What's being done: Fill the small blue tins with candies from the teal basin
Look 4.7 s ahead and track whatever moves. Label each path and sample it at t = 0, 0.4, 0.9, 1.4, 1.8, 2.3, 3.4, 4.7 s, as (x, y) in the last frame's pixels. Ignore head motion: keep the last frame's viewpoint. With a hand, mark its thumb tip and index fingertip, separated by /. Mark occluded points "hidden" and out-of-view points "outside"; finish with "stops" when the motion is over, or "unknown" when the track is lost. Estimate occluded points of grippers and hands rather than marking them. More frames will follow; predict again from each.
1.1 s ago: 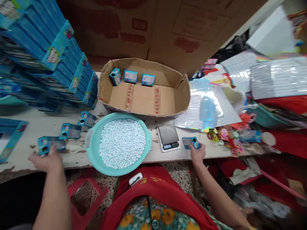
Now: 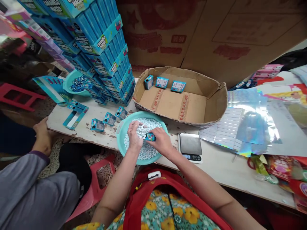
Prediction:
small blue candy tin: (150, 137) (148, 137) (143, 136) (147, 133) (150, 130) (157, 130) (149, 131) (147, 132)
left hand: (138, 122)/(138, 124) (135, 119)/(133, 120) (132, 116)/(133, 119) (138, 113)/(137, 115) (142, 114)/(143, 116) (155, 128)/(154, 125) (136, 114)/(137, 119) (136, 114)/(139, 119)
right hand: (148, 141)/(149, 134) (143, 139)/(146, 133) (137, 139)/(142, 132) (142, 134)/(145, 128) (144, 132)/(147, 126) (155, 134)/(157, 128) (144, 134)/(147, 128) (145, 134)/(146, 127)

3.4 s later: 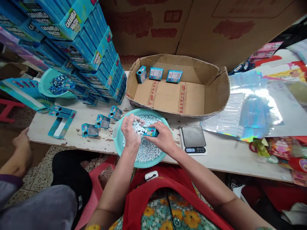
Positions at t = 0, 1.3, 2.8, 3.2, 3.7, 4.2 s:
small blue candy tin: (150, 132) (148, 133) (206, 131) stops
small blue candy tin: (174, 77) (174, 77) hidden (216, 98) (245, 152) (223, 148)
right hand: (145, 137)/(147, 129) (146, 136)/(147, 128) (219, 136)/(229, 126) (247, 119)/(263, 106) (248, 154)/(255, 156) (235, 155)/(251, 159)

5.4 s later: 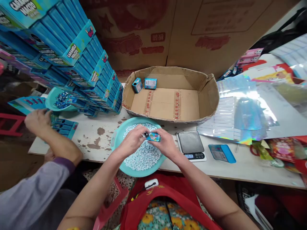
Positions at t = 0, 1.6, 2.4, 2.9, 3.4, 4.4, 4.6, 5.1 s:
small blue candy tin: (153, 137) (96, 130) (96, 130) (96, 130) (96, 130) hidden hidden hidden
small blue candy tin: (151, 84) (153, 88) (154, 136) (152, 139) (159, 135) (142, 139) (144, 138) (144, 135)
left hand: (144, 137)/(150, 134) (142, 135)/(137, 130) (132, 135)/(132, 138) (136, 134)/(137, 135) (130, 131)/(134, 136) (127, 122)/(129, 128) (127, 122)/(129, 126) (128, 120)/(130, 125)
right hand: (149, 141)/(150, 134) (150, 92)/(151, 88) (156, 132)/(153, 135) (152, 149)/(156, 132) (157, 141)/(164, 132) (139, 143)/(141, 135) stops

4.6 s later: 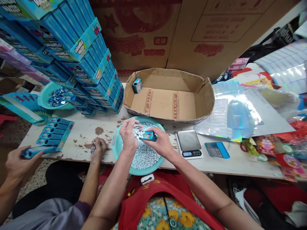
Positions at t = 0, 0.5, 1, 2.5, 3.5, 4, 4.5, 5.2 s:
small blue candy tin: (148, 135) (148, 133) (147, 134) (154, 133) (146, 136) (147, 135) (149, 134) (163, 135)
left hand: (134, 119)/(135, 123) (135, 117)/(136, 122) (133, 116)/(136, 120) (137, 126)/(137, 130) (131, 118)/(133, 123) (131, 118)/(136, 125) (137, 117)/(138, 122) (141, 106)/(142, 109)
right hand: (143, 140)/(146, 132) (144, 139)/(147, 131) (145, 138)/(146, 131) (156, 134)/(156, 128) (145, 139)/(145, 132) (145, 139)/(145, 131) (146, 138)/(147, 130) (167, 136)/(169, 129)

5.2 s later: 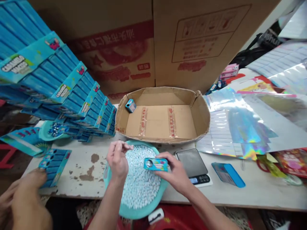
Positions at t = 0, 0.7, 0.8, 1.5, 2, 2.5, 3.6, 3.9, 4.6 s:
small blue candy tin: (156, 165) (195, 159) stops
small blue candy tin: (130, 106) (148, 108) (165, 134) (161, 190) (143, 175) (140, 172) (149, 171) (148, 167) (137, 169)
left hand: (123, 140)/(125, 142) (149, 112)/(146, 111) (162, 139)/(158, 132) unknown
right hand: (157, 172)/(159, 161) (205, 164)/(218, 150) (198, 168)/(211, 145) (158, 199)/(162, 183) (138, 184)/(140, 173) (135, 179)/(136, 168) (142, 176)/(144, 165) (144, 175)/(146, 164) (132, 177)/(133, 167)

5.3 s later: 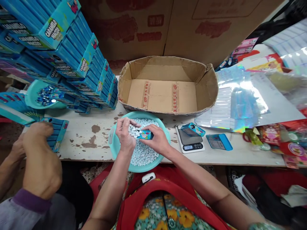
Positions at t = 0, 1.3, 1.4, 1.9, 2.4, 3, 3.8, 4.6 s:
small blue candy tin: (144, 135) (151, 133) (152, 133) (146, 135) (144, 136) (155, 138) (191, 159) (185, 122)
left hand: (127, 117)/(129, 121) (141, 132)/(141, 131) (140, 130)/(139, 132) (128, 120)/(128, 124) (137, 118)/(136, 125) (136, 129)/(136, 128) (153, 131)/(150, 130) (188, 126)/(181, 118)
right hand: (141, 138)/(142, 130) (147, 138)/(150, 129) (149, 137)/(151, 129) (142, 140)/(143, 132) (141, 141)/(142, 133) (151, 143)/(154, 133) (190, 168)/(188, 153) (205, 130)/(207, 124)

